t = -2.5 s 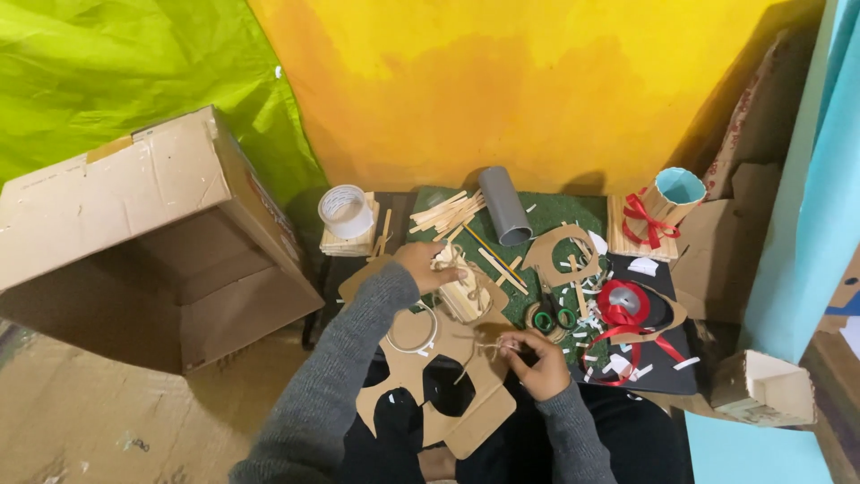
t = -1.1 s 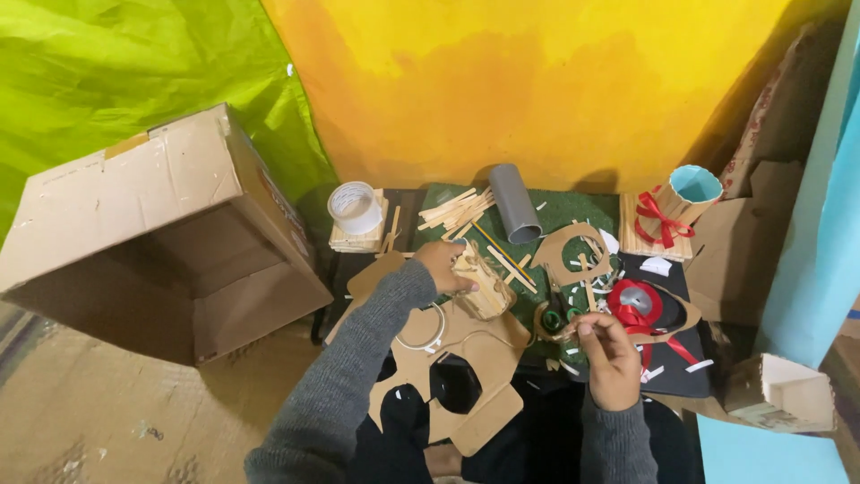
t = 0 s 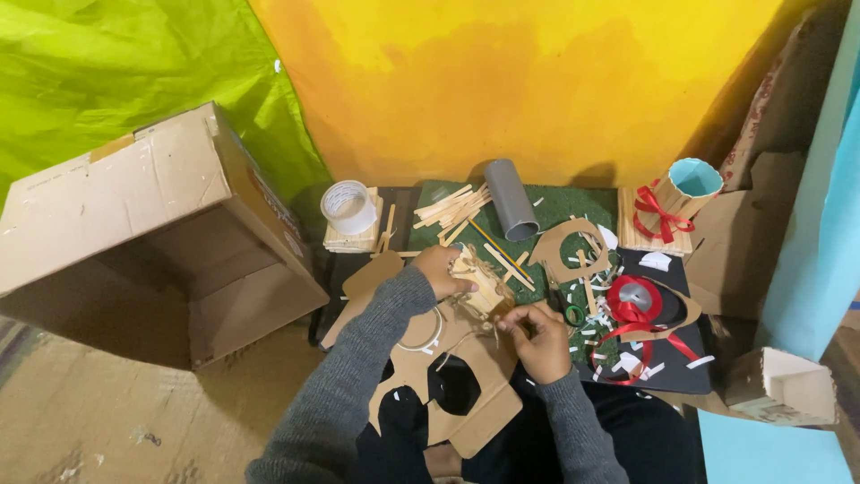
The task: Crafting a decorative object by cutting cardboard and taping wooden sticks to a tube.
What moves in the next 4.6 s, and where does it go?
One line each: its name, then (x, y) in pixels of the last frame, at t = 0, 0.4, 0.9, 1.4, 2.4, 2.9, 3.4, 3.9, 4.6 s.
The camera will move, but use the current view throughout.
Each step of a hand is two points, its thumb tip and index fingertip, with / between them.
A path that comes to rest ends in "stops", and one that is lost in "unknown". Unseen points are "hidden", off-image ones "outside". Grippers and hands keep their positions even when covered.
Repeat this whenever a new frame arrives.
tube covered in wooden sticks and twine: (480, 285) (478, 287) (479, 286) (479, 287) (473, 310) (460, 359) (461, 366) stops
small jute twine bow: (494, 324) (500, 307) (491, 310) (493, 308) hidden hidden hidden hidden hidden
left hand: (473, 290)/(456, 281) (474, 289)/(454, 283) (476, 290)/(455, 284) (474, 291)/(456, 284) (459, 340)/(466, 315) (448, 398)/(466, 370) (446, 395)/(468, 359) (445, 391)/(469, 363) (462, 418)/(475, 370)
right hand: (499, 325)/(505, 323) (511, 310)/(518, 311) (497, 310)/(513, 311) (495, 308)/(510, 303) (512, 330)/(515, 310) (501, 354)/(494, 319) (492, 364)/(491, 323) (497, 361)/(490, 323) (523, 358)/(512, 319)

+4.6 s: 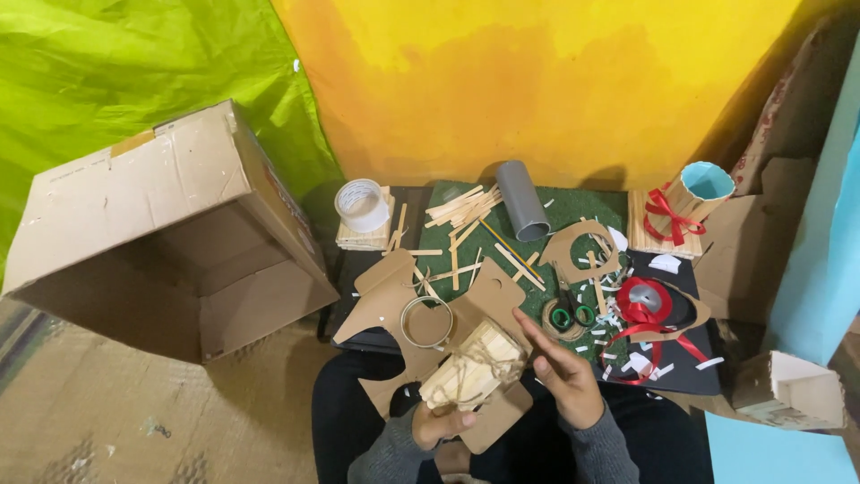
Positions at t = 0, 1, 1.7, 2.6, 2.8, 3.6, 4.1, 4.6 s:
tube covered in wooden sticks and twine: (473, 368) (472, 379) (471, 348) (436, 350) (472, 326) (480, 297) stops
left hand: (469, 421)/(482, 374) (439, 347)/(477, 355) (402, 385)/(426, 359) (400, 360)/(417, 321) (367, 356)/(386, 329) (345, 438)/(338, 429) (339, 453)/(336, 460) (327, 443)/(336, 427)
right hand: (532, 362)/(521, 323) (517, 359)/(500, 324) (478, 405)/(520, 396) (471, 395)/(476, 351) (490, 376)/(487, 337) (454, 326)/(513, 304) (523, 351)/(547, 323) (570, 349)/(582, 333)

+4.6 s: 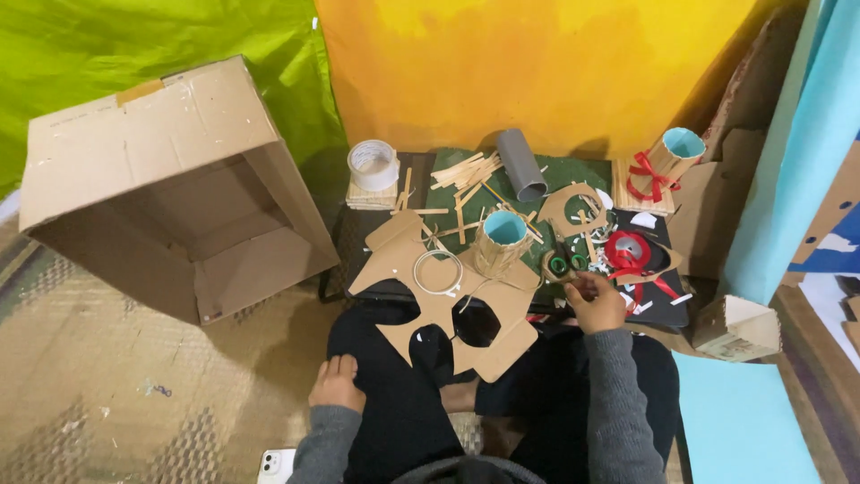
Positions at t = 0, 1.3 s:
left hand: (345, 388)/(354, 372) (508, 313)/(506, 293)
right hand: (570, 290)/(579, 277) (573, 268)/(583, 257)

